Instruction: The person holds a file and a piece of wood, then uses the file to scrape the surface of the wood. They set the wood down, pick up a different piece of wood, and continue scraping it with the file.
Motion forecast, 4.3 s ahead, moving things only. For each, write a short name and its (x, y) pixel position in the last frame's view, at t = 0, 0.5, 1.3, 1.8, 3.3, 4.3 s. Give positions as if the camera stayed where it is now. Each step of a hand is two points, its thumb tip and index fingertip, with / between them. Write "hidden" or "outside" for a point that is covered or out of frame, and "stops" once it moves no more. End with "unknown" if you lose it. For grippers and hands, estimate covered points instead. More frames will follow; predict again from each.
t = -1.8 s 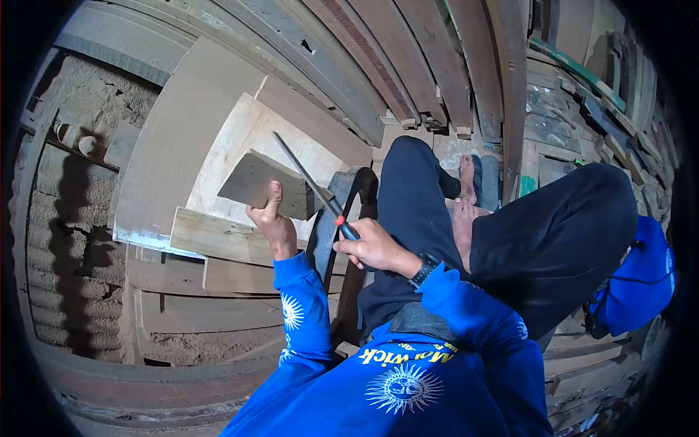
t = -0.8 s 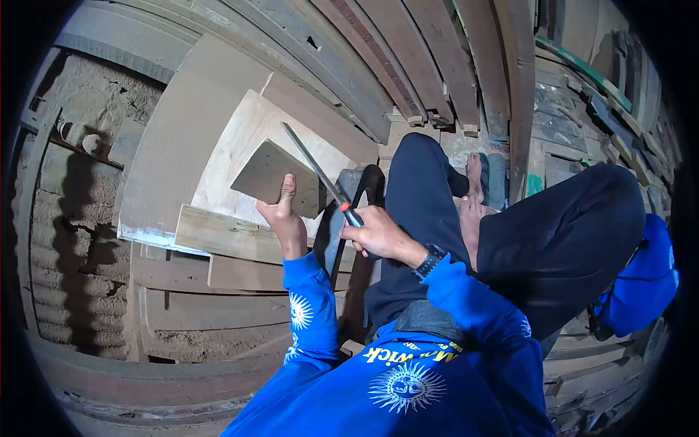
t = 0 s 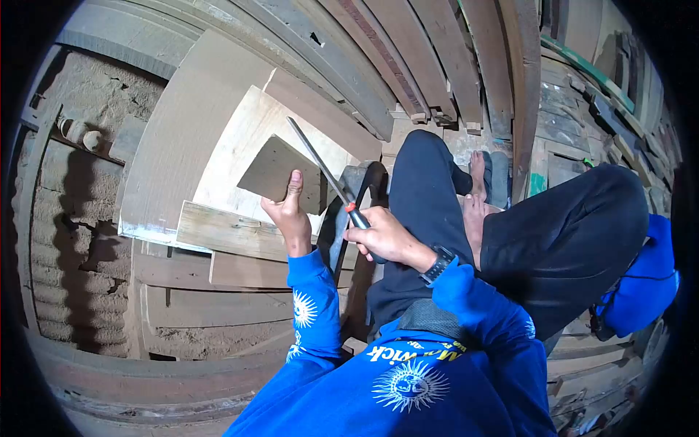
metal file with red and black handle: (334, 185) (330, 181) (336, 191) (337, 187) (341, 196) (342, 202)
left hand: (294, 166)/(289, 162) (294, 167)/(288, 162) (291, 165)/(285, 163) (286, 169)/(282, 164) (280, 164)/(276, 162) (269, 168)/(269, 164)
right hand: (349, 232)/(358, 241) (342, 231)/(352, 240) (352, 235)/(365, 246) (350, 233)/(363, 243) (352, 237)/(363, 250) (354, 242)/(366, 256)

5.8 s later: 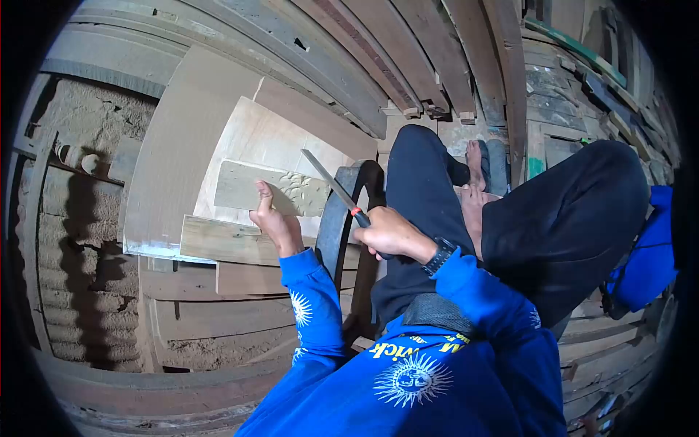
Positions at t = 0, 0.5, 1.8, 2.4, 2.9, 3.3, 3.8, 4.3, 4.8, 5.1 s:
left hand: (258, 178)/(266, 174) (257, 179)/(261, 175) (257, 180)/(259, 175) (265, 175)/(266, 170) stops
right hand: (362, 232)/(376, 246) (368, 236)/(385, 249) (364, 235)/(380, 248) (348, 231)/(364, 247) (350, 236)/(364, 249) stops

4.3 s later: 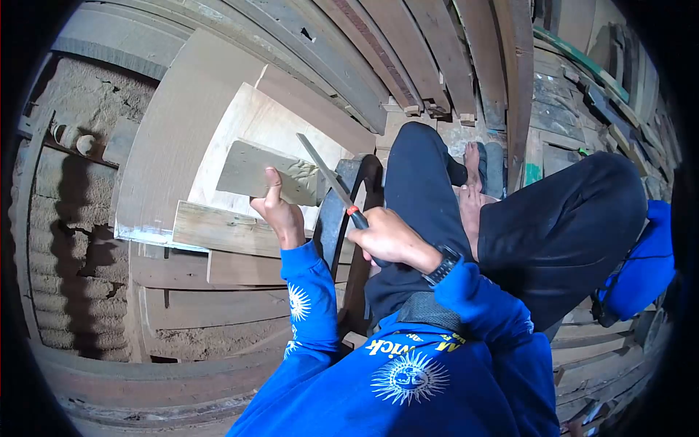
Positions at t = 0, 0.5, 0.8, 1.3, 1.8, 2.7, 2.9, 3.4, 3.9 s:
metal file with red and black handle: (339, 190) (335, 185) (336, 191) (330, 185) (327, 183) (318, 181) (316, 183) (316, 168) (314, 172)
right hand: (353, 230)/(368, 246) (348, 228)/(364, 246) (351, 233)/(367, 249) (342, 230)/(355, 246) (338, 227)/(351, 243) (326, 222)/(338, 239) (323, 223)/(336, 241) (322, 210)/(336, 228) (326, 213)/(342, 228)

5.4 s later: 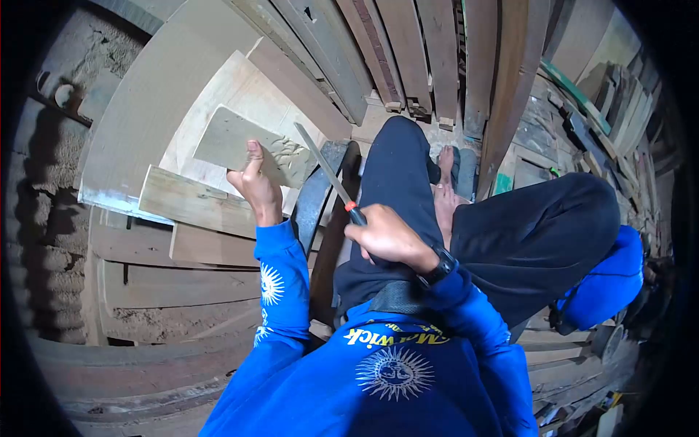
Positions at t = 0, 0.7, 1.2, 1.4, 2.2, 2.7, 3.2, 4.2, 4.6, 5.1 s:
metal file with red and black handle: (336, 185) (327, 179) (285, 174) (274, 182) (275, 190) (270, 192) (266, 191) (268, 195) stops
pale rectangular wood block: (255, 147) (251, 141) (241, 157) (242, 156) (254, 153) (243, 160) (243, 161) (253, 157) stops
left hand: (250, 136)/(251, 135) (259, 136)/(255, 137) (221, 148)/(227, 140) (238, 141)/(234, 138) (242, 139)/(247, 133) (232, 149)/(236, 144) (226, 152)/(231, 146) (237, 148)/(241, 143) stops
right hand: (348, 227)/(365, 244) (337, 214)/(346, 225) (306, 210)/(318, 203) (298, 216)/(310, 208) (345, 225)/(352, 221) (358, 119)/(354, 99) (333, 145)/(334, 119) (364, 263)/(369, 255) (414, 147)/(416, 136) (363, 223)/(365, 209)

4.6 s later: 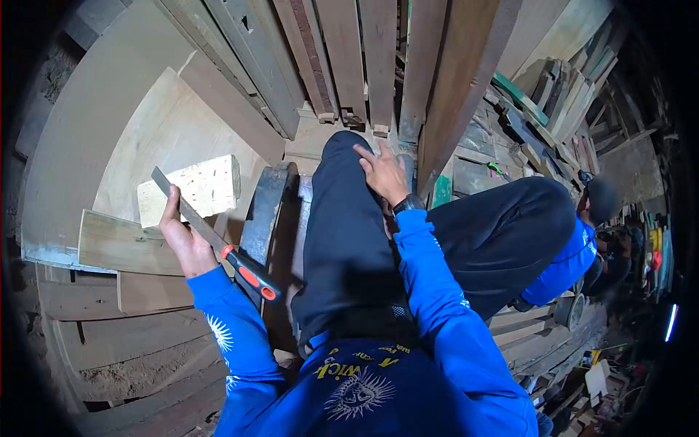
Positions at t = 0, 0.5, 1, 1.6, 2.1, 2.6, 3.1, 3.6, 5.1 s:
right hand: (356, 164)/(357, 151) (311, 249)/(311, 234) (334, 153)/(337, 133) (316, 239)/(314, 230) (331, 200)/(332, 189) (339, 207)/(340, 190) (336, 214)/(340, 206) (337, 206)/(341, 201) (340, 213)/(344, 208)

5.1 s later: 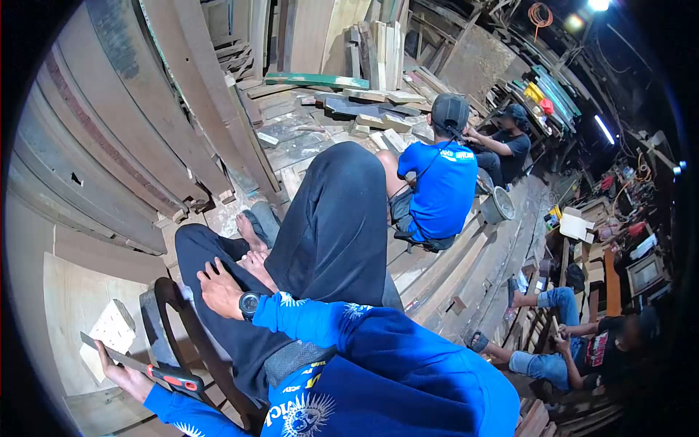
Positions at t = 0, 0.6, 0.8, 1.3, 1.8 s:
right hand: (210, 295)/(212, 289) (203, 289)/(205, 281) (204, 296)/(206, 289) (206, 292)/(207, 284) (195, 278)/(197, 272)

